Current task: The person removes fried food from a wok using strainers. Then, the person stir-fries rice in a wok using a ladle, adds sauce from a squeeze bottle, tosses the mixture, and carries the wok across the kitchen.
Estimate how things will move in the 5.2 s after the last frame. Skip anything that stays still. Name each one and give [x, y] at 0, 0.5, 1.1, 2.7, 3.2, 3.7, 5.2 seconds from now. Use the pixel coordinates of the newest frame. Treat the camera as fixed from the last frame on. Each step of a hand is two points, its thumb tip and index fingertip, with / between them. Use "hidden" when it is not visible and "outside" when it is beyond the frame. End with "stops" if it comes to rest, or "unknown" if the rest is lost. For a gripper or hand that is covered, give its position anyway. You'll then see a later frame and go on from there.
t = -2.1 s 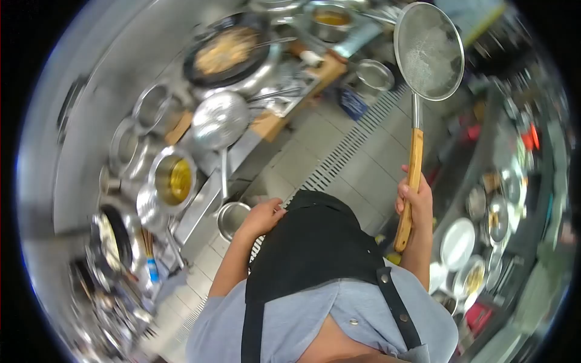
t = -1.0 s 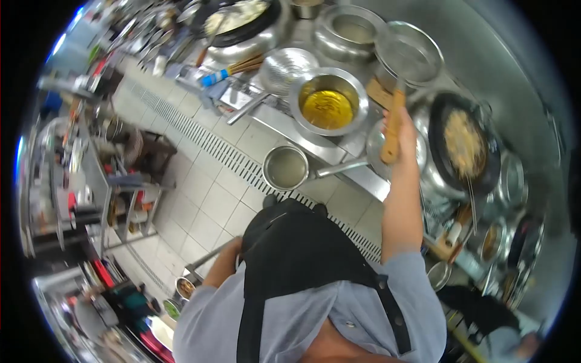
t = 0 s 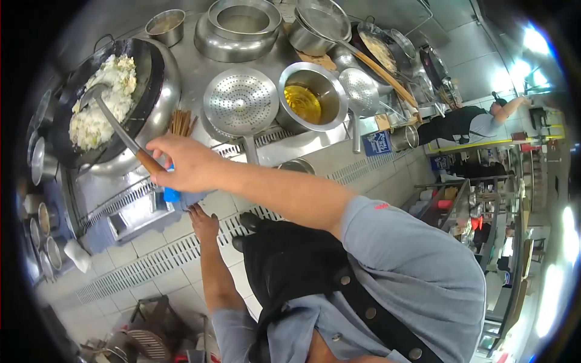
mesh skimmer with metal wire handle: [386, 62] [386, 62] [386, 62] [330, 20] stops
long steel ladle with wooden grip: [119, 130] [119, 130] [119, 130] [119, 130] [119, 130] [124, 66] [93, 171]
folded white cloth: [78, 256] [78, 256] [78, 256] [78, 256] [78, 256] [72, 250] [98, 178]
left hand: [211, 214]/[191, 203] [214, 216]/[199, 207] [204, 288]/[206, 289] [384, 148]/[371, 137] [122, 273]/[118, 269] [76, 253]/[67, 263] [81, 169]/[88, 163]
right hand: [154, 179]/[149, 150] [173, 184]/[170, 172] [397, 136]/[395, 133] [382, 64]/[383, 65] [136, 160]/[138, 113] [134, 113]/[137, 93] [156, 234]/[122, 192]

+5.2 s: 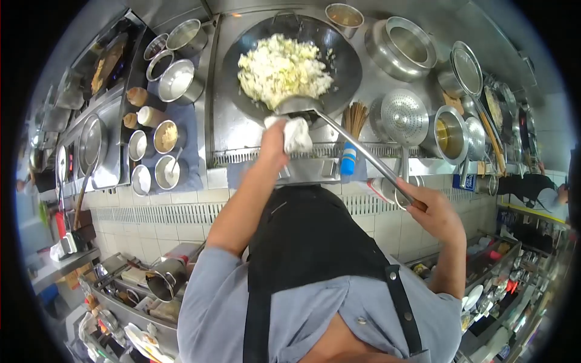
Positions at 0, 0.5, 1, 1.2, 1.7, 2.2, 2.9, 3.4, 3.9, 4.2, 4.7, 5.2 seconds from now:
long steel ladle with wooden grip: [352, 142] [337, 127] [323, 132] [308, 121] [310, 52] [337, 5] [295, 70] [273, 77] [283, 54] [289, 74] [306, 48] [297, 25]
black wok of fried rice: [292, 69] [291, 83] [287, 81] [290, 76] [288, 63] [291, 59] [281, 76] [279, 77] [278, 92] [279, 76] [282, 61] [285, 56]
folded white cloth: [293, 133] [297, 156] [291, 152] [292, 149] [285, 122] [281, 123] [284, 140] [286, 144] [287, 172] [282, 134] [287, 123] [287, 124]
left hand: [281, 118]/[290, 117] [287, 144]/[294, 143] [278, 138]/[287, 138] [282, 140]/[290, 141] [278, 110]/[286, 112] [277, 101]/[283, 106] [277, 128]/[288, 129] [276, 137]/[283, 138] [276, 162]/[278, 162] [274, 125]/[282, 130] [281, 112]/[288, 115] [283, 112]/[291, 115]
right hand: [410, 206]/[397, 175] [377, 198]/[368, 169] [359, 212]/[353, 183] [336, 187]/[329, 159] [331, 69]/[342, 55] outside [294, 8]/[301, 19] [286, 31]/[297, 33] [318, 1]/[309, 10] [295, 44]/[294, 47] [311, 19]/[305, 30] outside

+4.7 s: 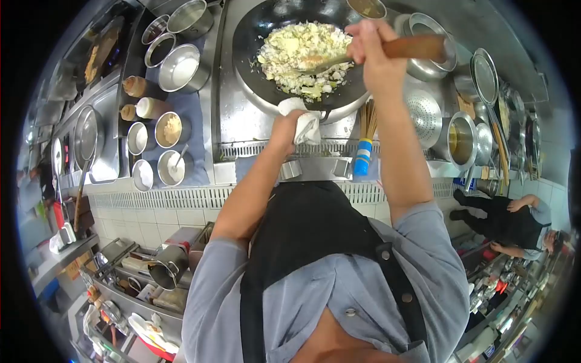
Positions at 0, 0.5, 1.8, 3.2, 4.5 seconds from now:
long steel ladle with wooden grip: [348, 56] [335, 22] [419, 80] [298, 109] [341, 35]
black wok of fried rice: [304, 54] [304, 53] [307, 89] [304, 67] [307, 54]
folded white cloth: [304, 123] [305, 123] [313, 179] [299, 155] [257, 172]
left hand: [300, 112]/[307, 114] [302, 112]/[309, 114] [308, 153]/[312, 146] [293, 143]/[296, 143] [262, 172]/[239, 164]
right hand: [360, 24]/[350, 35] outside [434, 1]/[419, 19] [329, 50]/[323, 62] outside

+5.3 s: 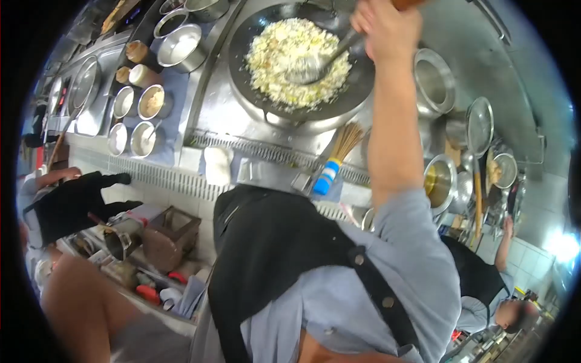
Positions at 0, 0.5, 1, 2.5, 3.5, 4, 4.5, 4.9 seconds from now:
long steel ladle with wooden grip: [350, 39] [388, 49] [328, 49] [328, 85] [335, 125] [328, 112] [315, 94] [274, 101]
brown sauce squeeze bottle: [125, 75] [125, 75] [125, 75] [92, 81] [259, 69] [234, 83] [206, 50] [201, 51]
right hand: outside [432, 23]/[417, 29] [355, 18]/[348, 24] [308, 127]/[330, 108] [337, 193]/[345, 161] [330, 172]/[341, 142] [300, 146]/[320, 119] [284, 178]/[286, 136]

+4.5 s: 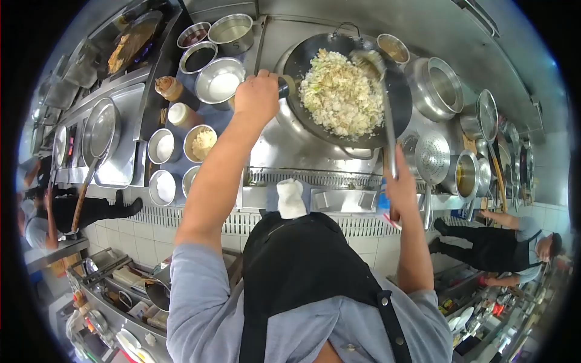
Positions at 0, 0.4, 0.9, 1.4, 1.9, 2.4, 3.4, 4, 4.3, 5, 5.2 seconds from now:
long steel ladle with wooden grip: [389, 127] [362, 137] [379, 133] [351, 123] [384, 148] [373, 119] [389, 160] [386, 167] [385, 184] [394, 188] [393, 172]
black wok of fried rice: [347, 92] [347, 92] [347, 92] [347, 92] [347, 92] [347, 92] [347, 97] [338, 120] [347, 102] [346, 106] [337, 124]
folded white cloth: [291, 199] [291, 199] [291, 199] [291, 199] [292, 195] [315, 200] [341, 166] [334, 207] [342, 162] [345, 173] [329, 211]
brown sauce squeeze bottle: [277, 87] [280, 90] [130, 102] [157, 116] stops
left hand: [267, 92]/[268, 84] [276, 110]/[265, 86] [141, 101]/[133, 95] [164, 117]/[150, 111] [296, 204]/[277, 192] [324, 201]/[324, 190] [339, 160]/[344, 162] [333, 201]/[333, 193] [342, 153]/[348, 157] [343, 163]/[350, 164] [331, 205]/[329, 200]
right hand: [386, 172]/[395, 147] [385, 201]/[383, 167] [370, 182]/[384, 160] [377, 182]/[371, 147] [397, 205]/[400, 176] [398, 165]/[391, 140] [412, 213]/[409, 187] [396, 228]/[399, 200] [399, 236]/[400, 212] [416, 245]/[416, 221] [399, 227]/[403, 203]

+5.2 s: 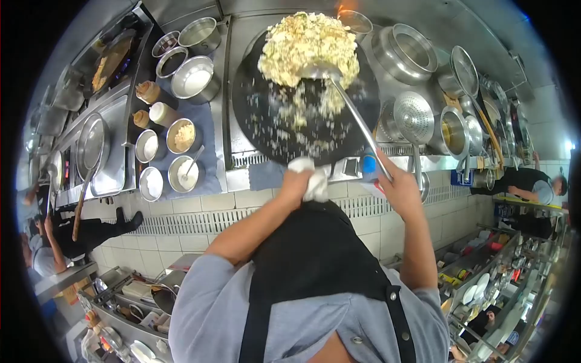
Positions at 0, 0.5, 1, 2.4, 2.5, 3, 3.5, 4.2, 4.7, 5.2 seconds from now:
long steel ladle with wooden grip: [360, 120] [359, 106] [370, 35] [380, 45] [359, 54] [359, 45] [360, 68] [363, 51] [350, 63] [342, 21]
black wok of fried rice: [306, 95] [309, 90] [311, 64] [310, 64] [310, 67] [308, 89] [311, 83] [307, 94] [309, 63] [307, 63]
folded white cloth: [311, 180] [319, 166] [313, 118] [315, 117] [320, 120] [322, 175] [322, 158] [317, 179] [315, 116] [316, 114]
left hand: [309, 170]/[309, 167] [315, 152]/[319, 148] [307, 112]/[313, 115] [309, 109]/[315, 113] [313, 113]/[320, 113] [312, 160]/[312, 152] [311, 152]/[316, 148] [314, 164]/[313, 162] [309, 107]/[311, 109] [311, 112]/[313, 114]
right hand: [380, 177]/[378, 150] [375, 173]/[367, 158] [379, 10]/[379, 18] [386, 11]/[379, 21] [359, 30]/[355, 40] outside/[361, 9] [384, 33]/[370, 41] [396, 17]/[380, 23] [359, 38]/[350, 44] outside

